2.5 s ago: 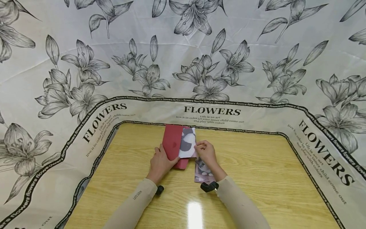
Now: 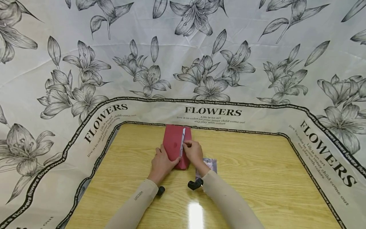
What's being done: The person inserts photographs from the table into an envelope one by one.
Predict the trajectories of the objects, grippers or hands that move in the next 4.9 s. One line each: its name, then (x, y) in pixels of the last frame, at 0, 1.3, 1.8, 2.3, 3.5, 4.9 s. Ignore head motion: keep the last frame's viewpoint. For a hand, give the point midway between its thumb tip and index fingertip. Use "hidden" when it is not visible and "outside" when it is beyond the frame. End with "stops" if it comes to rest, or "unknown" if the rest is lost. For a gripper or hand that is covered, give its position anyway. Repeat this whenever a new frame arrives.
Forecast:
pinkish kitten photograph: (209, 167) (209, 167) (209, 167) (206, 171) (203, 170) (199, 141)
right hand: (189, 143) (209, 152) (219, 163) (220, 174) (218, 175) (215, 148)

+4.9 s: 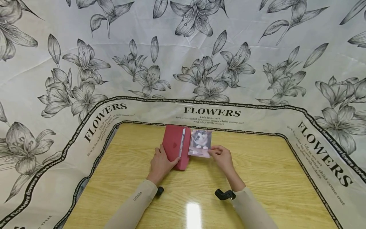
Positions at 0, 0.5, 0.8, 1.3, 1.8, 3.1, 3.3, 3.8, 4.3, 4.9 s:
pinkish kitten photograph: (200, 143) (193, 143) (191, 143) (189, 142) (187, 142) (184, 140) (183, 140) (183, 140) (181, 140) (179, 144)
right hand: (215, 149) (208, 149) (206, 149) (201, 147) (197, 146) (189, 145) (188, 145) (189, 145) (198, 145) (215, 147)

